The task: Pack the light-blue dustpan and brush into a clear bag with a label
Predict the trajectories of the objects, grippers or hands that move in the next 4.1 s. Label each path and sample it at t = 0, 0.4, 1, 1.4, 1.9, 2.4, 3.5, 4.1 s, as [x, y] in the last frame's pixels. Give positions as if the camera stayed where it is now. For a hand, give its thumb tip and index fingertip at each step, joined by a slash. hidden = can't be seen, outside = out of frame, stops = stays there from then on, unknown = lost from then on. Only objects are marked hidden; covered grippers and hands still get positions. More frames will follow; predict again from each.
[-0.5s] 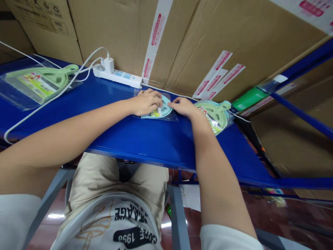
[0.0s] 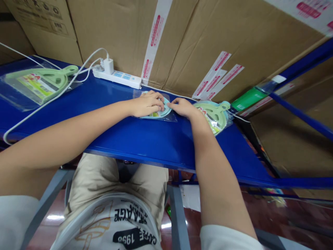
light-blue dustpan and brush in clear labeled bag: [160, 109] [157, 107] [158, 105] [158, 106] [159, 106] [161, 106] [201, 120] [205, 122]
left hand: [159, 109]/[160, 114] [146, 101]/[149, 99] [141, 104]/[147, 101] [144, 103]/[148, 102] [141, 108]/[142, 107] [139, 107]/[143, 105] stops
right hand: [166, 107]/[168, 107] [170, 107]/[169, 107] [177, 107]/[172, 104] [176, 107]/[171, 104] [180, 108]/[177, 102] [181, 107]/[182, 101] [220, 112]/[218, 106] [227, 93]/[228, 90]

